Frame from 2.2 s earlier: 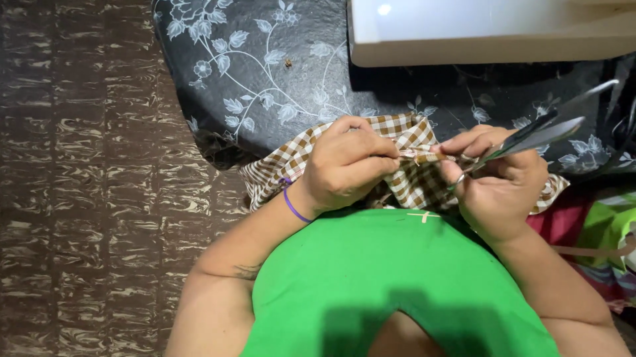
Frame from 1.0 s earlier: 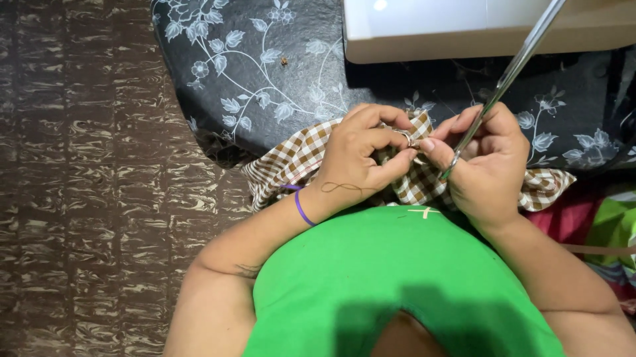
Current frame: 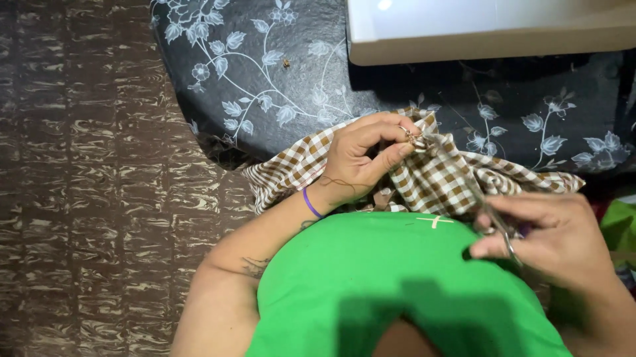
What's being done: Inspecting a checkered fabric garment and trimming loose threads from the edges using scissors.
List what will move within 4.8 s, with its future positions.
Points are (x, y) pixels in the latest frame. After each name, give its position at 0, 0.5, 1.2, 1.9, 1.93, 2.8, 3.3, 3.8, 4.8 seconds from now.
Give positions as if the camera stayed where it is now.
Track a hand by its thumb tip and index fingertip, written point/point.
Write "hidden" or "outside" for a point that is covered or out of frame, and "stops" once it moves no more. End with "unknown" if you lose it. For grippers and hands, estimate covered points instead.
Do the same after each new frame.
metal scissors: (475, 193) (480, 213) (477, 208) (473, 209) stops
right hand: (473, 253)/(485, 196) (496, 280)/(484, 240) (485, 272)/(484, 238) (478, 265)/(483, 248) (478, 264)/(483, 247) (479, 268)/(480, 247) (478, 268)/(482, 251) (469, 261)/(480, 255) (473, 266)/(478, 252)

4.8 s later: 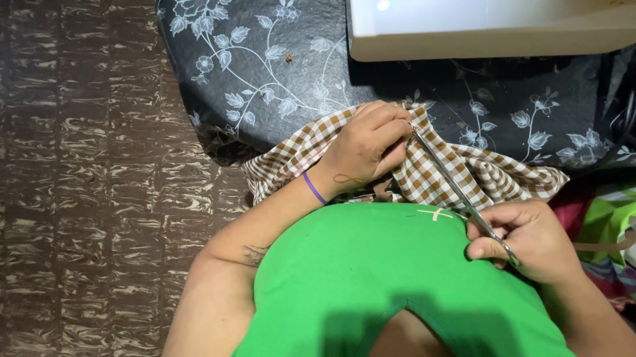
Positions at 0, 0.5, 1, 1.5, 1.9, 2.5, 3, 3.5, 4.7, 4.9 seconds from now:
metal scissors: (465, 201) (462, 201) (461, 203) (497, 126) (464, 104) (478, 88) (474, 85) (475, 80) (472, 91) (469, 156)
left hand: (405, 139)/(406, 136) (410, 136)/(406, 138) (409, 141)/(413, 139) (410, 141)/(412, 140) (408, 139)/(406, 140) (406, 134)/(404, 137) (397, 130)/(398, 134) (418, 146)/(404, 145) (412, 132)/(407, 134) (408, 125)/(405, 126)
right hand: (467, 253)/(471, 241) (458, 245)/(466, 242) (456, 248)/(468, 247) (441, 160)/(460, 164) (424, 128)/(435, 140) (429, 127)/(448, 137) (431, 129)/(451, 137) (426, 132)/(448, 140) (424, 139)/(445, 131) (444, 215)/(460, 197)

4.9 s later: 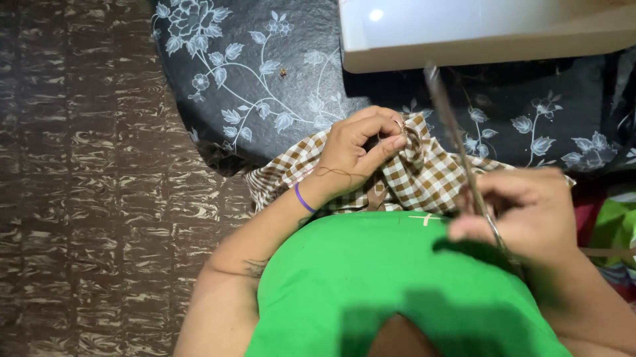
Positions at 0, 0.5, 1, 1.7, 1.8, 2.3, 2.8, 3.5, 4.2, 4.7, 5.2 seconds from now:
metal scissors: (467, 169) (461, 207) (460, 203) (451, 205) (451, 204) (447, 202) (453, 205) (447, 203) (447, 204) (504, 173) (509, 126)
left hand: (403, 139)/(400, 140) (403, 136)/(401, 137) (395, 137)/(401, 139) (397, 138)/(399, 140) (395, 138)/(399, 139) (392, 137)/(399, 139) (396, 137)/(396, 135) (397, 140)/(395, 138) (392, 142)/(396, 143) (399, 146)/(394, 136) (392, 137)/(387, 132)
right hand: (443, 230)/(459, 211) (457, 261)/(475, 257) (455, 254)/(472, 253) (443, 255)/(461, 254) (441, 254)/(462, 254) (434, 251)/(475, 255) (443, 262)/(466, 255) (438, 259)/(469, 250) (434, 249)/(472, 249) (480, 227)/(503, 212) (520, 179)/(532, 164)

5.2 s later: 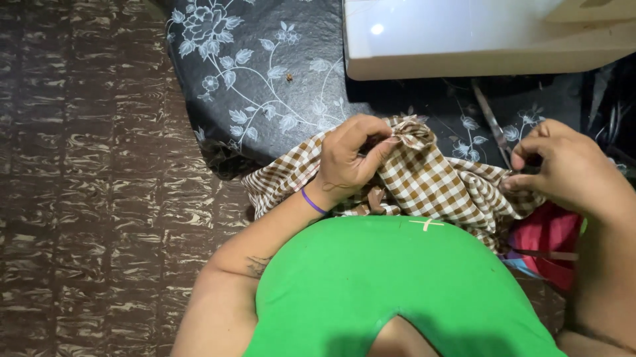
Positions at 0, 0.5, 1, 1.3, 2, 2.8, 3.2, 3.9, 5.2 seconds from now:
brown and white checkered garment: (409, 177) (408, 173) (403, 169) (402, 171) (408, 173) (405, 172) (405, 174) (408, 187) (412, 194)
left hand: (392, 139)/(388, 134) (395, 141)/(399, 142) (396, 141)/(400, 143) (401, 137)/(404, 139) (412, 147)/(388, 147) (398, 145)/(390, 151) (397, 147)/(390, 147) (359, 151)/(370, 143) (407, 159)/(413, 155)
right hand: (509, 186)/(520, 173) (415, 143)/(404, 124) (411, 128)/(411, 126) (409, 120)/(405, 123) (415, 136)/(411, 135) (413, 125)/(411, 126) (422, 125)/(423, 126) (434, 135)/(437, 129) (412, 159)/(418, 133)

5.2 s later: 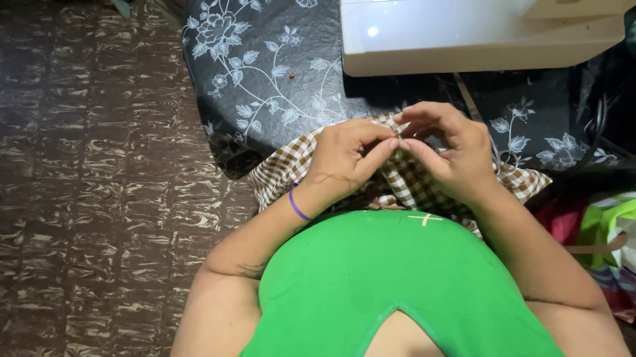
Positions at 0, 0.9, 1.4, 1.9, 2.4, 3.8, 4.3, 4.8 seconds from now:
brown and white checkered garment: (399, 173) (389, 172) (390, 165) (393, 163) (391, 159) (391, 159) (397, 161) (395, 167)
left hand: (394, 139)/(400, 136) (377, 170)/(371, 151) (382, 172)/(379, 159) (383, 176)/(388, 178) (380, 174)/(388, 175) (396, 180)/(386, 177) (390, 184)/(375, 187) (374, 190)/(377, 189)
right hand: (399, 140)/(403, 114) (395, 154)/(389, 140) (386, 148)/(387, 159) (401, 155)/(398, 172) (398, 163)/(402, 182) (397, 167)/(398, 178) (402, 173)/(414, 183) (401, 226)/(403, 222)

